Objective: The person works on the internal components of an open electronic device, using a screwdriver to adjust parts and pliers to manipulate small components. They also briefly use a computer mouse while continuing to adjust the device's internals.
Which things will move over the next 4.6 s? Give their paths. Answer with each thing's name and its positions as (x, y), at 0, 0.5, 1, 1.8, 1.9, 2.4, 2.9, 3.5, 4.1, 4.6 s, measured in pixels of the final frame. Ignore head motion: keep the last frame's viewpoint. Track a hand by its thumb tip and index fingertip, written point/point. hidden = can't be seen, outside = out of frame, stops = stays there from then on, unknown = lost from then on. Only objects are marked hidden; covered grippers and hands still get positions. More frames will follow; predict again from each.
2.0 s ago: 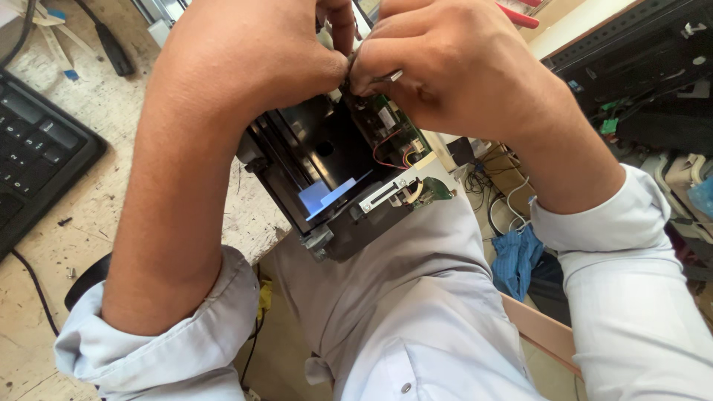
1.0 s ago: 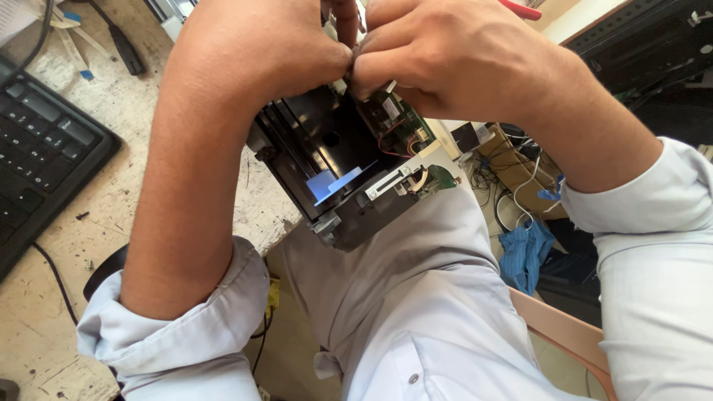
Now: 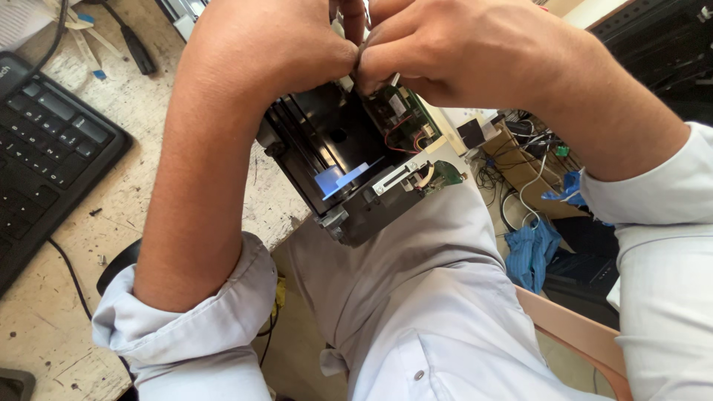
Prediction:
metal tweezers: (391, 81) (388, 79) (400, 66) (410, 36) (417, 30) outside outside outside (472, 74) outside
short green-handled screwdriver: hidden hidden hidden hidden hidden (484, 25) (484, 25) outside (407, 65) (400, 20)
left hand: (346, 63)/(345, 34) (345, 68)/(345, 37) (347, 64)/(343, 34) (329, 61)/(342, 46) (331, 57)/(338, 44) (340, 42)/(352, 27) (348, 61)/(388, 33) (330, 67)/(379, 34) (345, 68)/(394, 9) (347, 68)/(387, 17)
right hand: (404, 77)/(369, 84) (407, 81)/(371, 86) (394, 80)/(384, 77) (390, 67)/(389, 29) (389, 62)/(402, 18) outside outside outside (425, 42)/outside (412, 44)/outside

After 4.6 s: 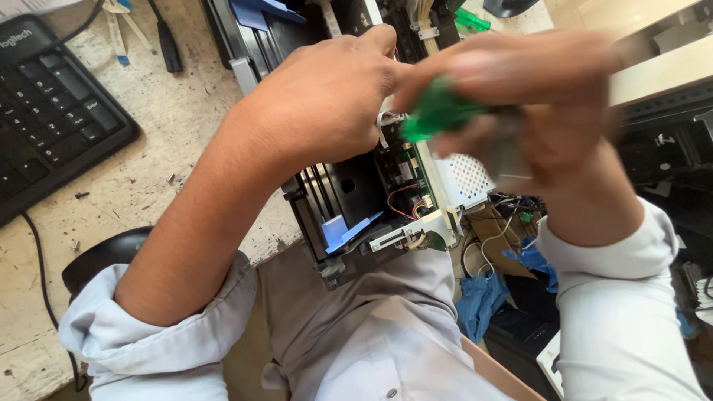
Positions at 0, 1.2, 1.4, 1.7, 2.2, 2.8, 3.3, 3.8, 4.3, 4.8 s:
metal tweezers: (509, 150) (440, 160) (448, 151) (487, 139) (447, 160) (440, 169) (434, 174) (419, 190) (413, 202) (429, 218)
short green-handled screwdriver: (429, 116) (398, 131) (401, 126) (424, 113) (404, 132) (398, 134) (398, 132) (390, 137) (384, 147) (393, 152)
left hand: (365, 124)/(415, 91) (404, 121)/(430, 87) (393, 124)/(414, 92) (364, 119)/(416, 88) (409, 109)/(424, 88) (394, 124)/(430, 82) (395, 122)/(434, 82) (397, 127)/(430, 86) (400, 128)/(431, 87) (391, 131)/(430, 92)
right hand: (438, 158)/(435, 99) (382, 157)/(399, 103) (394, 152)/(407, 91) (437, 139)/(437, 75) (390, 153)/(410, 97) (390, 162)/(401, 106) (389, 177)/(401, 111) (381, 191)/(377, 124) (373, 201)/(363, 142) (379, 197)/(370, 153)

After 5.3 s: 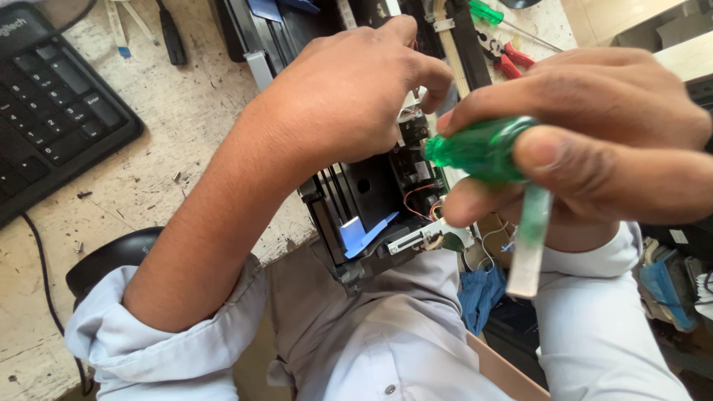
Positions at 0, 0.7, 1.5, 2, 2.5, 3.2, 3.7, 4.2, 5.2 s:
metal tweezers: (531, 234) outside outside (701, 169) (516, 131) (589, 125) (572, 125) (566, 122) (546, 125)
short green-handled screwdriver: (474, 150) hidden hidden (709, 126) (546, 124) stops
left hand: (383, 126)/(432, 102) (419, 168)/(420, 108) (425, 136)/(421, 114) (434, 133)/(435, 108) (442, 113)/(456, 93) (442, 65)/(457, 65) (201, 234)/(204, 223) (192, 236)/(185, 216) (548, 137)/(531, 135)
right hand: (503, 219)/(474, 109) (680, 179)/(687, 73) (646, 106)/(652, 71) (681, 127)/(698, 134) (508, 125)/(517, 134) (588, 119)/(568, 105) (570, 123)/(536, 94) (512, 144)/(546, 89) (568, 75)/(570, 65)

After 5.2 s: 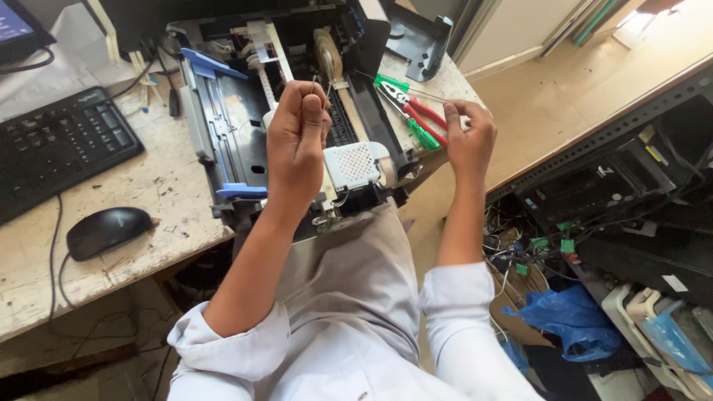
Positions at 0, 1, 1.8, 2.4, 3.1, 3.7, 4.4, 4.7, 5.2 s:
metal tweezers: (321, 94) (296, 110) (320, 137) (330, 163) (324, 162) (314, 179) (315, 186) stops
red-handled pliers: (414, 109) (422, 109) (439, 154) (381, 186) (371, 192) (356, 223) (350, 233) stops
left hand: (314, 95)/(327, 106) (308, 119)/(305, 91) (318, 152)/(328, 128) (324, 174)/(340, 150) (321, 174)/(334, 150) (312, 186)/(325, 171) (312, 193)/(324, 182) (310, 196)/(323, 183) (313, 193)/(316, 188)
right hand: (440, 112)/(443, 107) (420, 127)/(437, 112) (420, 167)/(439, 145) (376, 206)/(387, 172) (359, 222)/(369, 181) (355, 238)/(345, 221) (354, 250)/(338, 233) (356, 249)/(340, 234) (353, 252)/(326, 204)

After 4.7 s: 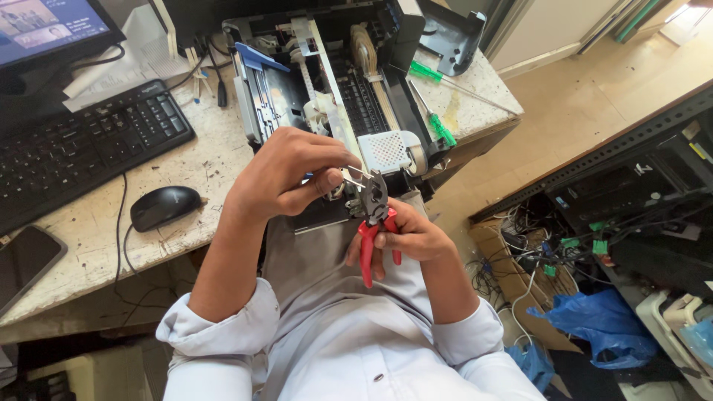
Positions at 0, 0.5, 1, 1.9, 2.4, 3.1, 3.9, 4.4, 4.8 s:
left hand: (342, 179)/(354, 168) (344, 177)/(347, 173) (344, 175)/(331, 174) (347, 169)/(317, 170) stops
right hand: (382, 237)/(367, 222) (380, 239)/(355, 191) (378, 243)/(357, 226) (374, 232)/(355, 224) (376, 235)/(356, 225) (380, 243)/(348, 236) (375, 240)/(348, 240) stops

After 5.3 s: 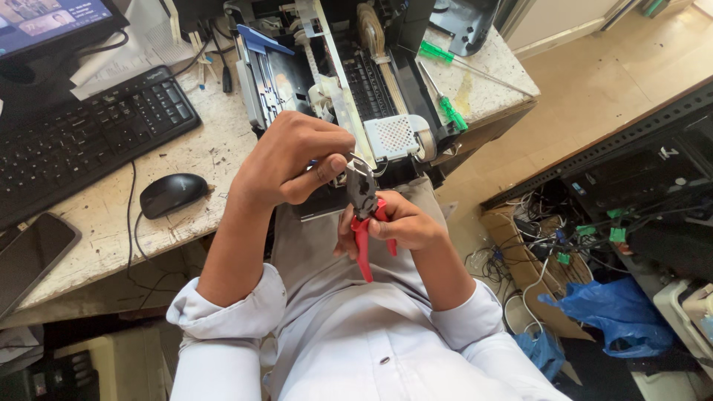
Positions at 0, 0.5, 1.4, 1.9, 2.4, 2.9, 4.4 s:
metal tweezers: (352, 158) (352, 161) (356, 158) (350, 155) (354, 155) (356, 158) (319, 122)
red-handled pliers: (367, 217) (365, 213) (372, 217) (358, 220) (374, 227) (384, 220) (376, 75)
left hand: (348, 160)/(319, 161) (346, 161)/(318, 159) (351, 160)/(326, 160) (346, 156)/(326, 155) (347, 155)/(335, 152) (346, 152)/(334, 150) (323, 127)/(306, 101)
right hand: (374, 228)/(349, 233) (373, 224)/(349, 232) (389, 211)/(369, 237) (373, 234)/(348, 243) (383, 242)/(364, 241) (393, 234)/(375, 232) (335, 136)/(331, 92)

